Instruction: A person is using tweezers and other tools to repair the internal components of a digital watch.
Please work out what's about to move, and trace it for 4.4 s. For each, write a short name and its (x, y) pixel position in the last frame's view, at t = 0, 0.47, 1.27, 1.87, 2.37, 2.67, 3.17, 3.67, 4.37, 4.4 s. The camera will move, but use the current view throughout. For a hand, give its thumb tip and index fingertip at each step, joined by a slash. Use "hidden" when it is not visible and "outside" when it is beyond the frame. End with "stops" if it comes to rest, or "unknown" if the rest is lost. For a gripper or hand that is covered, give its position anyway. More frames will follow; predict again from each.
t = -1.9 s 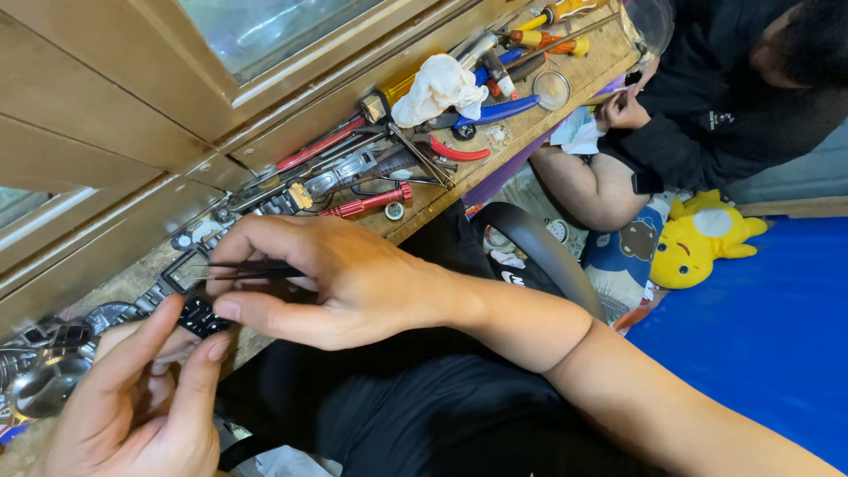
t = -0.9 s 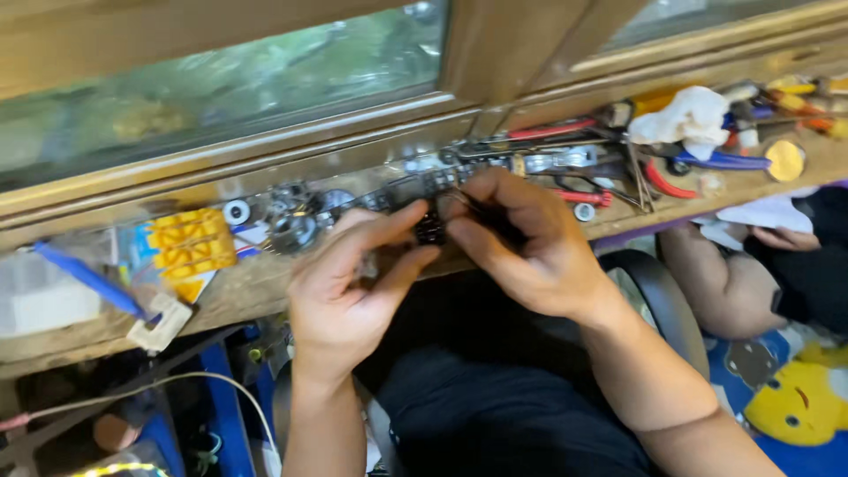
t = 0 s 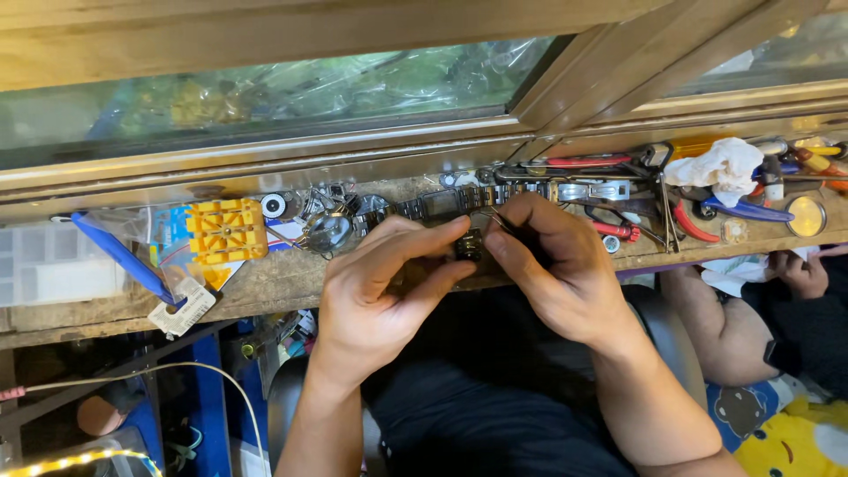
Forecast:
small black watch dial with movement: (468, 245) (468, 246) (468, 247) (468, 246) (461, 250) (438, 248) (435, 248) (432, 245) (423, 244) (423, 243)
black tweezers: (519, 235) (525, 236) (519, 236) (516, 236) (522, 241) (536, 235) stops
left hand: (470, 268)/(461, 222) (469, 268)/(461, 222) (470, 270)/(462, 224) (469, 269)/(461, 222) (464, 263)/(450, 222) (442, 267)/(430, 220) (436, 267)/(427, 218) (432, 267)/(424, 219) (425, 267)/(413, 216) (425, 267)/(413, 217)
right hand: (494, 234)/(502, 248) (494, 237)/(499, 243) (495, 235)/(501, 247) (495, 234)/(505, 249) (497, 243)/(501, 241) (511, 253)/(508, 230) (517, 252)/(510, 240) (519, 251)/(509, 236) stops

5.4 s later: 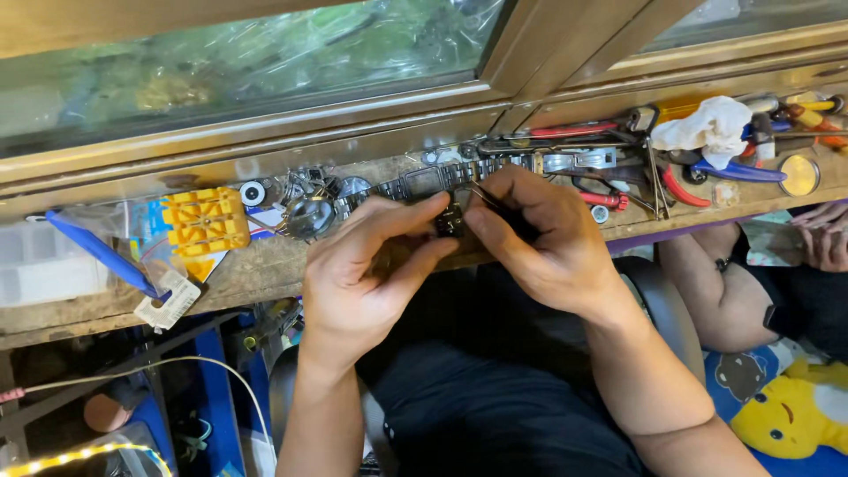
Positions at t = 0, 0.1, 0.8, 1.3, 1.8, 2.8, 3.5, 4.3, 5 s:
small black watch dial with movement: (449, 221) (447, 221) (447, 225) (449, 224) (421, 224) (399, 225) (402, 225) stops
black tweezers: (502, 211) (505, 211) (509, 211) (506, 212) (521, 204) (523, 208) stops
left hand: (452, 242)/(439, 201) (451, 241)/(438, 200) (450, 242)/(439, 200) (452, 243)/(438, 200) (423, 248)/(411, 197) (401, 250)/(387, 198) (406, 249)/(389, 200) (402, 250)/(387, 199) (407, 250)/(394, 198)
right hand: (474, 211)/(482, 220) (474, 211)/(481, 214) (479, 218)/(479, 204) (476, 214)/(480, 212) (493, 223)/(488, 204) (502, 225)/(495, 216) (501, 224)/(493, 214) (507, 223)/(498, 217) (508, 221)/(497, 216)

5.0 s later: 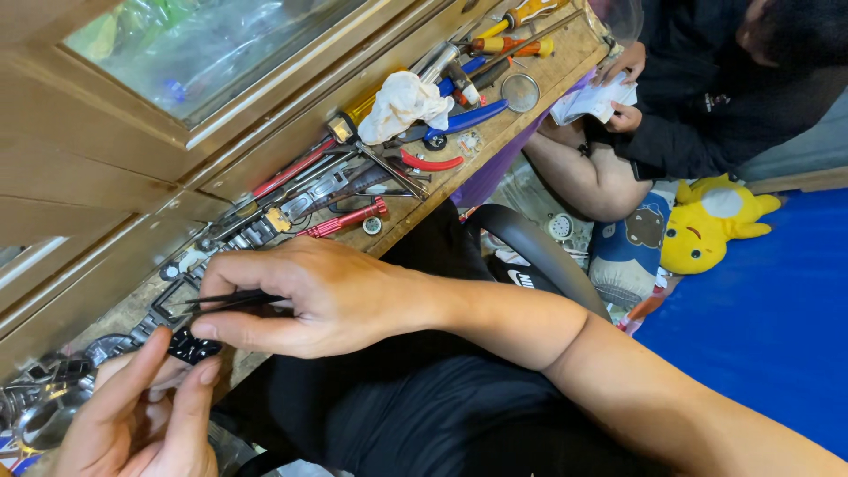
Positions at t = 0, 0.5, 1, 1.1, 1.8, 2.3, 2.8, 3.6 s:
small black watch dial with movement: (192, 346) (205, 339) (183, 354) stops
left hand: (211, 368)/(158, 332) (222, 351)/(164, 333) (207, 366)/(149, 347) (207, 367)/(148, 346) stops
right hand: (209, 333)/(219, 320) (199, 341)/(209, 324) (224, 317)/(232, 308) (224, 314)/(241, 310) (222, 314)/(243, 314) (222, 318)/(239, 315) (218, 316)/(241, 316) (221, 321)/(229, 311)

